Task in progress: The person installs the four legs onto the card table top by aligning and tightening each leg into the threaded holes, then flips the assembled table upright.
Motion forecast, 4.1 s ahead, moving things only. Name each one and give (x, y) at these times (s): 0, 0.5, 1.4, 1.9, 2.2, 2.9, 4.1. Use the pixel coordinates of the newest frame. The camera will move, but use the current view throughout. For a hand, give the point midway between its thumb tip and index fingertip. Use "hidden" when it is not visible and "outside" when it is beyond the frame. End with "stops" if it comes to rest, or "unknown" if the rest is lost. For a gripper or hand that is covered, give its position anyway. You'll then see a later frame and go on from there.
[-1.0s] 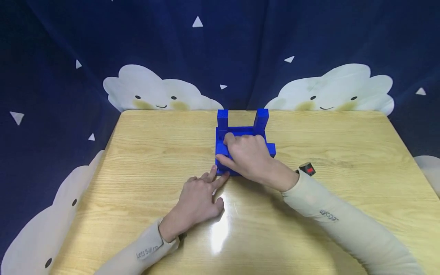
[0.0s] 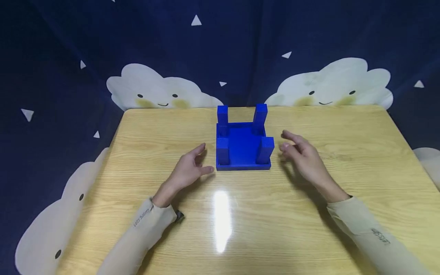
blue miniature table: (242, 144) (242, 144) (244, 144) (248, 145) (248, 144) (250, 144) (252, 145)
blue table leg: (223, 150) (223, 150) (223, 147) (226, 142) (226, 137) (226, 125) (228, 120)
left hand: (210, 155) (222, 158) (225, 157) (225, 159) (224, 156) (223, 151) (225, 149)
right hand: (284, 137) (264, 164) (265, 164) (270, 153) (273, 153) (277, 147) (280, 155)

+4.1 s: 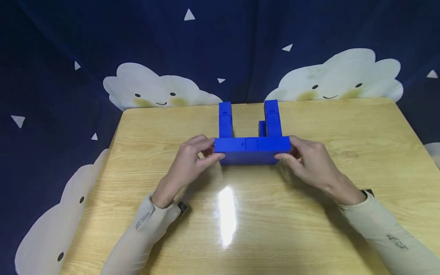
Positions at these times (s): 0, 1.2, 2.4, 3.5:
blue miniature table: (251, 146) (252, 145) (252, 142) (252, 135)
blue table leg: (225, 120) (225, 117) (226, 109) hidden
right hand: (282, 155) (279, 157) (285, 158) (280, 139)

